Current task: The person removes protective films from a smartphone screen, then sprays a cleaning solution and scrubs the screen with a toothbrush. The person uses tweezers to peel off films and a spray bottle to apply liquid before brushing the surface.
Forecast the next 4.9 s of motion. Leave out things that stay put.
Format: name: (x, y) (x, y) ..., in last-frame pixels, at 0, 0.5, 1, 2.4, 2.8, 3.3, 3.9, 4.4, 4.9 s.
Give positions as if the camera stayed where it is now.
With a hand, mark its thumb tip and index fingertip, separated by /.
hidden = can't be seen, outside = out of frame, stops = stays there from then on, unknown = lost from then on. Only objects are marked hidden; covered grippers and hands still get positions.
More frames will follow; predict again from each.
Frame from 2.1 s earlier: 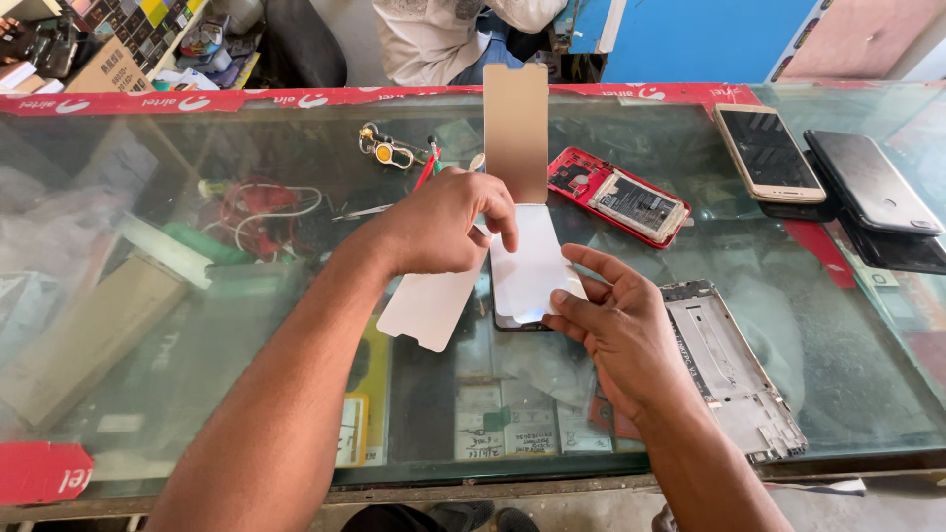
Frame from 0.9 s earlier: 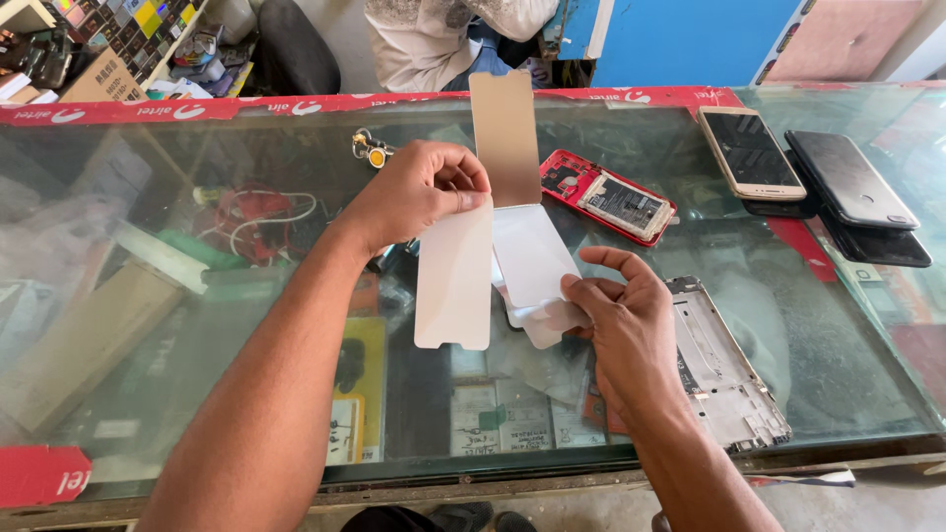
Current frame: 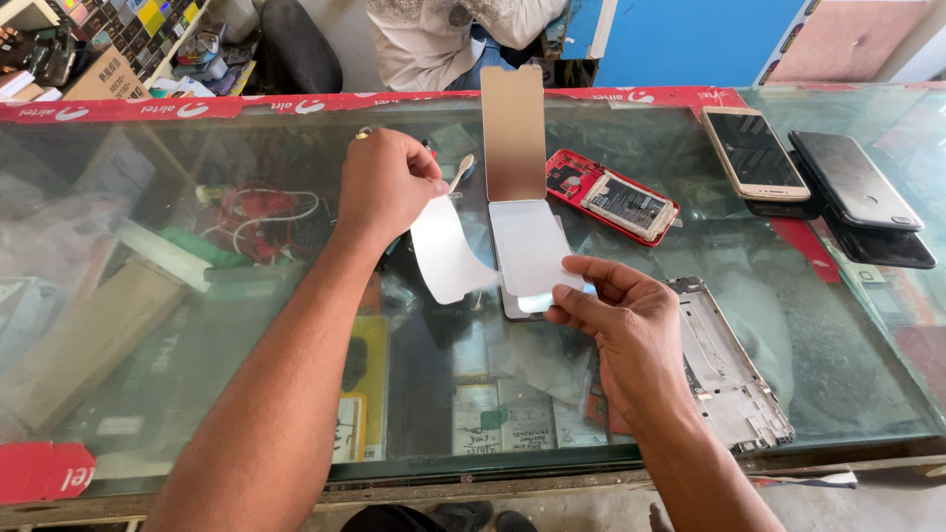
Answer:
white notched backlight sheet: (448, 250) (468, 254) (461, 263) (463, 266) (497, 250) (483, 257) (510, 267) (504, 274) (595, 218)
shiny translucent film: (535, 257) (540, 246) (549, 243) (631, 258) (571, 234) (534, 240) (551, 236) (544, 252) (605, 211)
red opened phone body: (612, 198) (612, 198) (612, 198) (612, 198) (612, 198) (612, 198) (612, 198) (616, 188) (688, 151)
left hand: (444, 185)/(434, 180) (465, 212)/(468, 199) (502, 244)/(502, 219) (494, 241)/(502, 219) (507, 158)/(520, 193) (523, 192)/(523, 170) (530, 193)/(534, 166) (534, 212)/(525, 183) (579, 173)/(566, 146)
right hand: (565, 289)/(565, 264) (572, 288)/(573, 253) (581, 273)/(576, 249) (660, 269)/(661, 252) (588, 293)/(601, 241) (554, 303)/(559, 245) (672, 267)/(719, 212) (624, 240)/(664, 170) (694, 198)/(742, 138)

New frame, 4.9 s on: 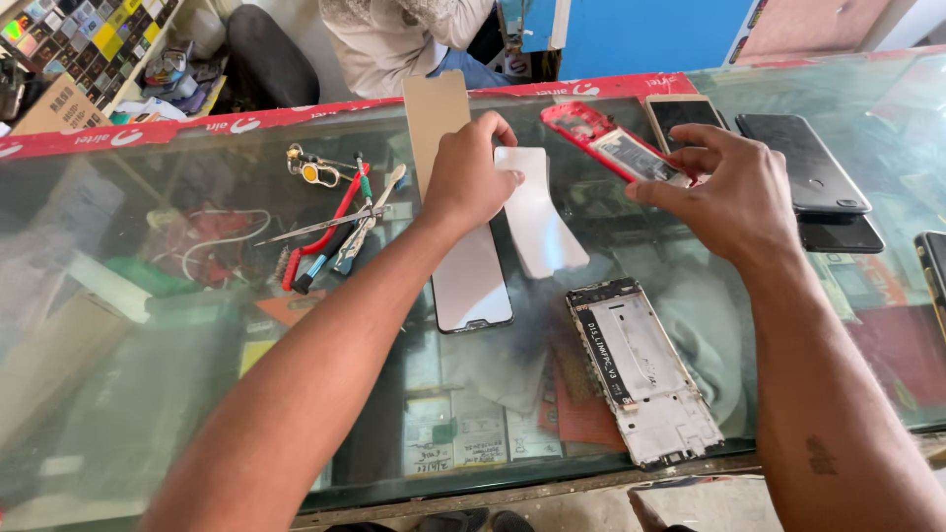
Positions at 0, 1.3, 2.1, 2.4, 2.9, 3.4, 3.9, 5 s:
phone display panel with hinged backlight layers: (469, 275) (462, 263) (469, 263) (469, 262) (470, 258) (466, 254) (466, 254) (458, 260)
white notched backlight sheet: (532, 222) (521, 204) stops
shiny translucent film: (541, 214) (521, 204) stops
red opened phone body: (615, 148) (606, 202) stops
left hand: (520, 175)/(504, 149) (451, 328)/(448, 296) (461, 332)/(456, 299) (463, 332)/(459, 303) (462, 332)/(466, 286) (468, 332)/(467, 286) (468, 320)/(463, 290) (438, 222)/(436, 212)
right hand: (633, 194)/(680, 128) (519, 276)/(502, 237) (522, 326)/(492, 271) (520, 326)/(493, 272) (535, 312)/(501, 263) (525, 309)/(501, 269) (524, 312)/(500, 272) (509, 233)/(522, 214)

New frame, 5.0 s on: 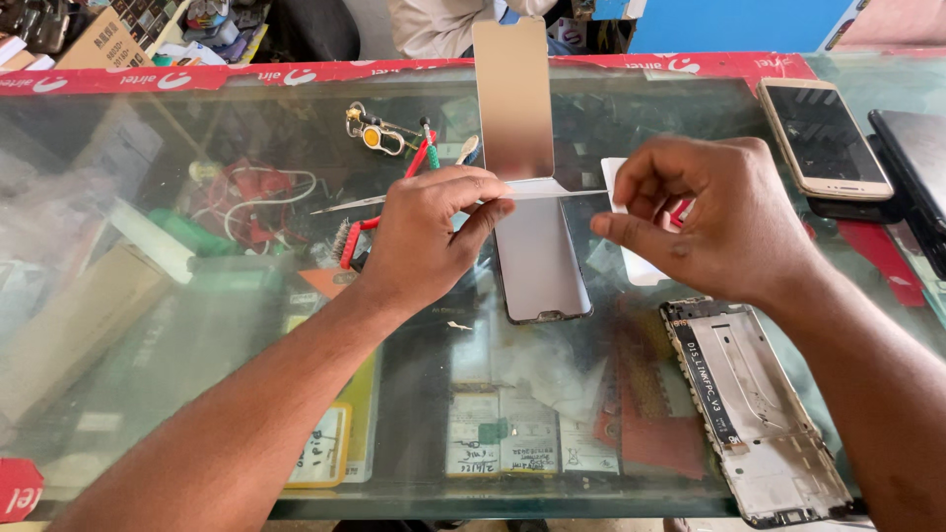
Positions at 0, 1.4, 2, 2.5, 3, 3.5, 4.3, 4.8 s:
metal tweezers: (356, 204) (356, 204) (356, 204) (356, 204) (356, 204) (356, 204) (404, 168) (583, 197)
left hand: (510, 205)/(508, 194) (505, 202)/(506, 196) (505, 201)/(506, 196) (508, 205)/(508, 199) (511, 210)/(512, 206) (471, 214)/(494, 193) (377, 167)/(372, 167) (512, 219)/(533, 200)
right hand: (593, 227)/(611, 206) (583, 314)/(555, 245) (582, 316)/(563, 254) (578, 327)/(559, 255) (582, 321)/(562, 261) (581, 314)/(560, 256) (576, 248)/(556, 202) (566, 276)/(546, 234)

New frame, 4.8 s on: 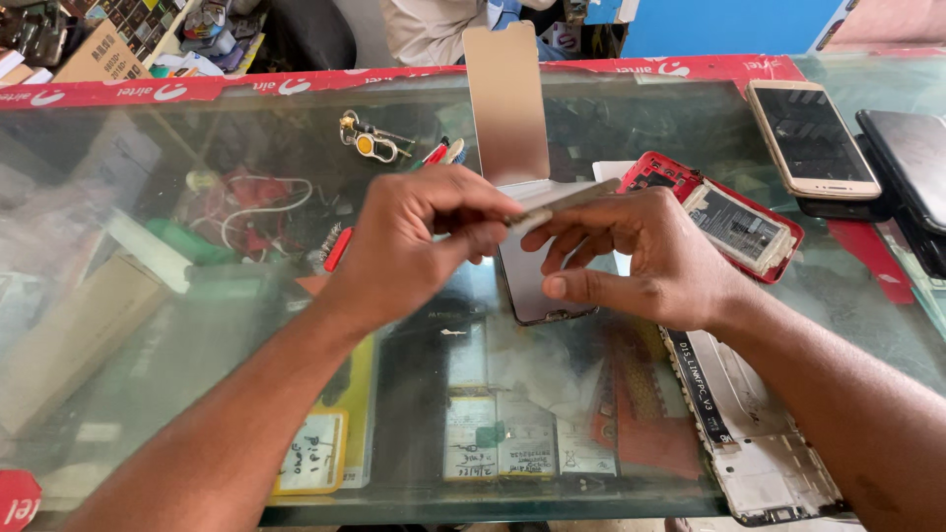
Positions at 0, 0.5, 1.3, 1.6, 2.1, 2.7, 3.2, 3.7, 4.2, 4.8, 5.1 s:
phone display panel with hinged backlight layers: (535, 259) (533, 227) (521, 248) (520, 250) (513, 256) (508, 259) (509, 262) (512, 261) (517, 263) (530, 265) (537, 261)
metal tweezers: (559, 205) (564, 248) (639, 209) (714, 380) (609, 365) (636, 406) (627, 411) (619, 408) (599, 383) stops
left hand: (502, 224)/(522, 205) (530, 274)/(543, 266) (493, 185)/(486, 174) (486, 184)/(458, 180) (460, 188)/(466, 186) (447, 186)/(488, 181) (473, 230)/(486, 185) (482, 235)/(489, 188) (478, 244)/(499, 203) (547, 316)/(521, 291) (540, 327)/(523, 292)
right hand: (556, 280)/(537, 238) (597, 182)/(545, 227) (620, 237)/(602, 220) (675, 360)/(679, 321) (655, 387)/(643, 370) (639, 405)/(637, 388) (630, 402)/(629, 387) (620, 402)/(621, 384) (606, 390)/(607, 363) (594, 385)/(598, 358) (613, 383)/(612, 361)

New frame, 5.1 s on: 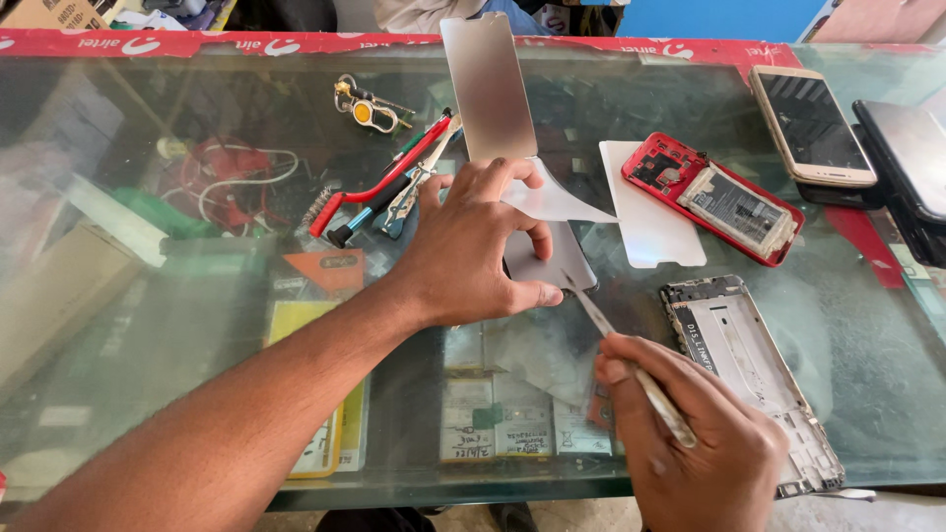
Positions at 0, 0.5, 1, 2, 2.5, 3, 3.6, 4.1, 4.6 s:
metal tweezers: (630, 359) (659, 387) (659, 388) (650, 386) (650, 388) (647, 387) (636, 376) (621, 360) (621, 365)
left hand: (547, 306)/(530, 272) (547, 300)/(531, 267) (547, 303)/(530, 269) (545, 302)/(531, 268) (545, 304)/(531, 269) (546, 304)/(530, 269) (551, 304)/(533, 265) (552, 303)/(531, 275) (538, 280)/(526, 280)
right hand: (626, 362)/(625, 340) (657, 379)/(651, 368) (657, 387)/(650, 370) (647, 384)/(642, 370) (646, 382)/(642, 367) (641, 381)/(640, 369) (622, 371)/(621, 350) (609, 365)/(610, 342) (605, 364)/(605, 341)

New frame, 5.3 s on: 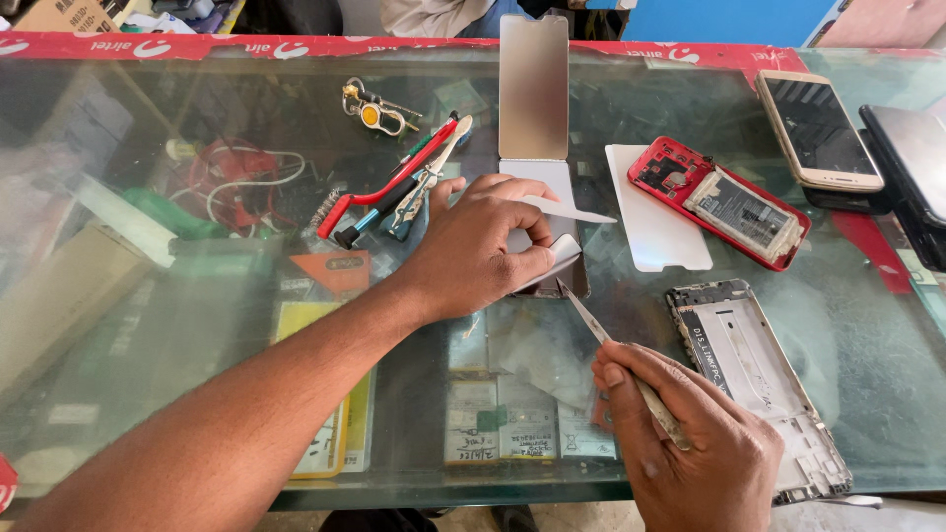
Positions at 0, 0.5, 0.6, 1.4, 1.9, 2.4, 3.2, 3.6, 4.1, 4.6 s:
phone display panel with hinged backlight layers: (540, 236) (537, 240) (538, 242) (520, 247) (521, 252) (518, 242) (516, 266) (509, 267) stops
metal tweezers: (624, 365) (622, 366) (636, 366) (610, 76) (628, 78) (655, 60) (627, 95) (617, 101) (613, 104) (609, 107)
left hand: (549, 260)/(535, 259) (544, 228)/(534, 229) (549, 227)/(537, 229) (539, 190)/(528, 189) (550, 236)/(532, 185) (514, 196)/(512, 182) (483, 127)/(461, 122) (441, 110)/(420, 104) (452, 151)/(450, 77) (442, 133)/(436, 125)
right hand: (613, 366)/(616, 346) (613, 370)/(613, 351) (642, 362)/(638, 342) (564, 225)/(577, 85) (565, 203)/(593, 87) (571, 186)/(623, 62) (540, 279)/(603, 94) (538, 279)/(596, 101) (536, 278)/(594, 102) (536, 278)/(590, 108)

